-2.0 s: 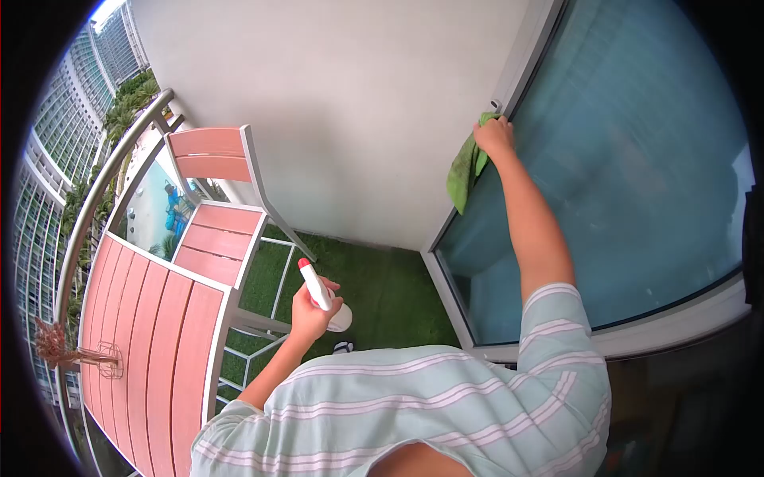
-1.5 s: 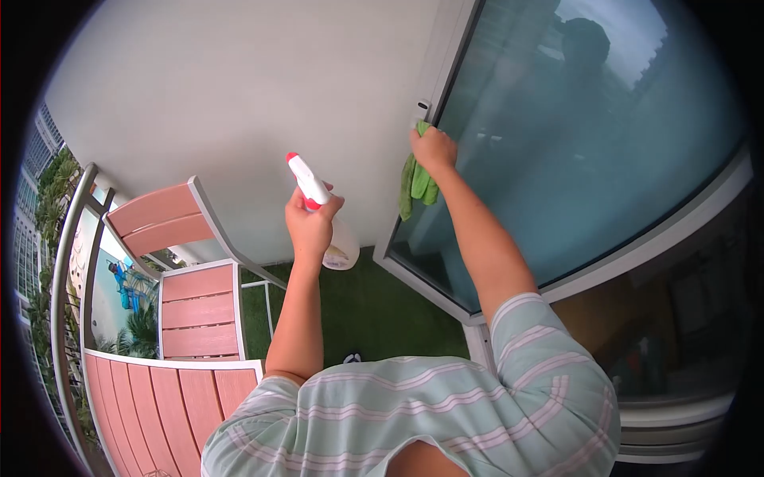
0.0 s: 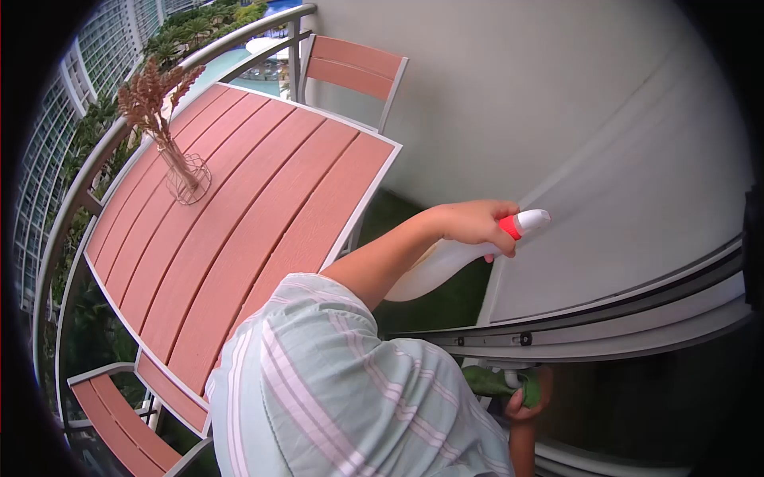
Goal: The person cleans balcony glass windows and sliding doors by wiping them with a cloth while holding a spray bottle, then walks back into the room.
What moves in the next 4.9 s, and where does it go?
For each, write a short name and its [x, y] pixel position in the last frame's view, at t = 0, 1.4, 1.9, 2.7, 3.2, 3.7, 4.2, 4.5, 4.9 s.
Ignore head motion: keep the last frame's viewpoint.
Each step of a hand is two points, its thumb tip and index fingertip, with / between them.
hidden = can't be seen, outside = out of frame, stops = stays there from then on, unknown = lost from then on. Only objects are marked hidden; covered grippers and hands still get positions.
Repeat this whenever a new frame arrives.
white spray bottle with red nozzle: [456, 253] [592, 342] [607, 375] [627, 399] [631, 367] [614, 314] [619, 327] [618, 340] [615, 318]
green cloth: [495, 383] outside [533, 475] [619, 460] [690, 419] [554, 434] [687, 447] [549, 440] [542, 435]
white-framed glass door: [609, 382] [591, 448] [612, 422] [634, 390] stops
left hand: [512, 252]/[516, 236] [608, 364]/[620, 367] [624, 403]/[625, 405] [639, 412]/[639, 413] [640, 377]/[647, 381] [620, 323]/[625, 330] [622, 336]/[628, 343] [622, 350]/[625, 357] [621, 326]/[625, 332]
right hand: [519, 388]/[529, 370] outside outside [622, 468]/[625, 469] unknown

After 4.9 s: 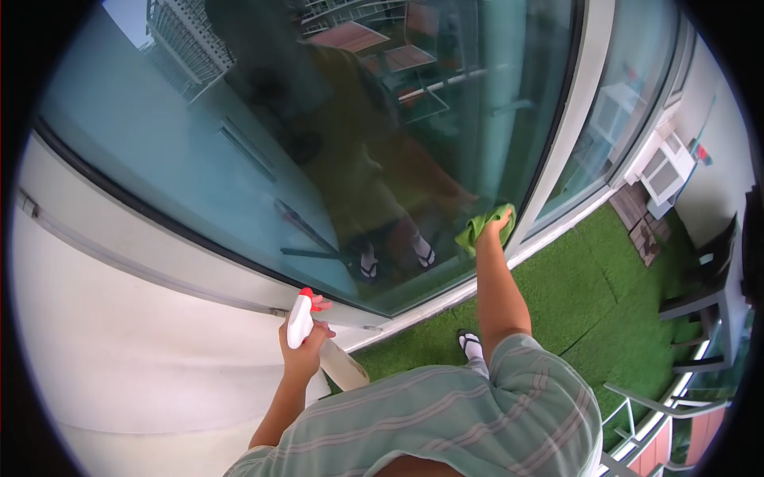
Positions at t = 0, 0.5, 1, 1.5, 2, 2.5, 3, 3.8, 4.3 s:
white spray bottle with red nozzle: [325, 352] [314, 356] [334, 343] [300, 362] [305, 365] [287, 392] [265, 426] stops
green cloth: [481, 227] [520, 37] [479, 244] outside [447, 223] hidden [289, 233] [357, 273] hidden
left hand: [321, 326]/[316, 297] [307, 335]/[304, 307] [332, 320]/[323, 292] [300, 341]/[289, 311] [306, 344]/[295, 316] [280, 371]/[263, 347] [257, 411]/[240, 390] [265, 415]/[250, 396] [263, 417]/[245, 394]
right hand: [511, 203]/[499, 197] outside [498, 224]/[488, 216] unknown

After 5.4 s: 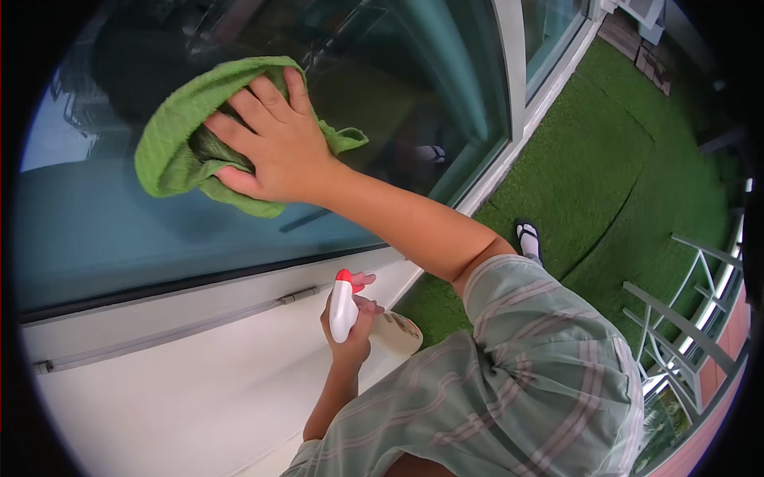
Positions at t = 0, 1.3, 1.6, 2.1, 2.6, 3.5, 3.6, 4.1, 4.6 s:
white spray bottle with red nozzle: [372, 322] [439, 240] [438, 252] [424, 253] [418, 283] [394, 320] [434, 298] [679, 243] [722, 349]
green cloth: [221, 134] [491, 148] [473, 175] [418, 127] [446, 205] outside hidden outside [693, 80]
white-framed glass door: [263, 149] [263, 149] [263, 149] [263, 149] [263, 149] [263, 149] [263, 149] [221, 22] [535, 60]
left hand: [369, 305]/[356, 274] [436, 231]/[425, 220] [434, 243]/[422, 233] [419, 243]/[410, 228] [411, 277]/[396, 264] [376, 303]/[346, 270] [414, 274]/[379, 242] [669, 221]/[624, 196] [722, 340]/[713, 335]
right hand: [236, 161]/[230, 104] [499, 137]/[492, 131] [486, 166]/[472, 162] [402, 140]/[411, 111] [451, 193]/[443, 191] unknown

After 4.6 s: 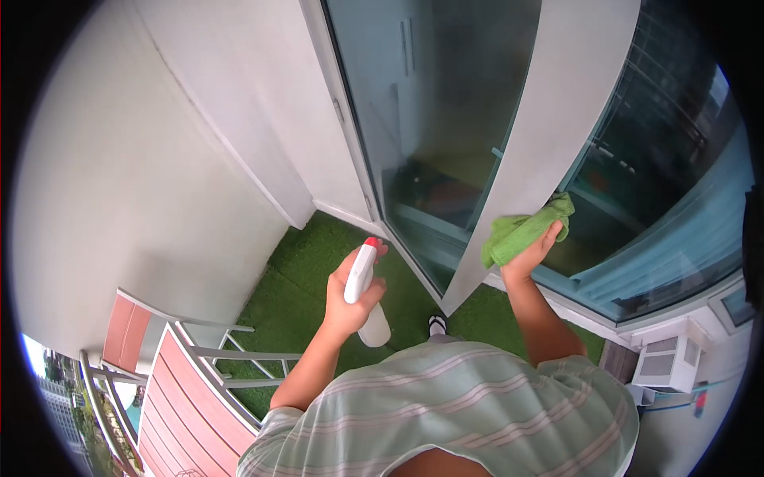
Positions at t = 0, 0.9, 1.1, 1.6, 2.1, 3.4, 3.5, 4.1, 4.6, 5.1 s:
white spray bottle with red nozzle: [366, 298] [308, 351] [300, 341] [350, 248] [358, 174] [448, 59] [457, 50] [487, 33] [500, 22] [524, 21]
green cloth: [523, 231] [509, 237] [505, 223] [448, 195] [380, 150] [453, 69] [463, 63] [515, 60] [527, 40] [550, 44]
white-framed glass door: [448, 125] [297, 207] [292, 212] [304, 187] [304, 187] hidden hidden hidden hidden hidden
left hand: [373, 287]/[376, 244] [261, 330]/[255, 322] [244, 319]/[240, 316] [352, 233]/[325, 211] [369, 166]/[368, 151] [452, 59]/[450, 55] [462, 51]/[463, 48] [492, 33]/[494, 33] [505, 24]/[503, 22] [527, 21]/[528, 20]
right hand: [548, 222]/[541, 204] [510, 209]/[498, 212] [500, 198]/[492, 204] [438, 182]/[434, 187] [379, 153]/[375, 156] [454, 60]/[448, 71] [460, 54]/[454, 62] [520, 59]/[519, 59] [525, 35]/[527, 39] [551, 41]/[554, 44]

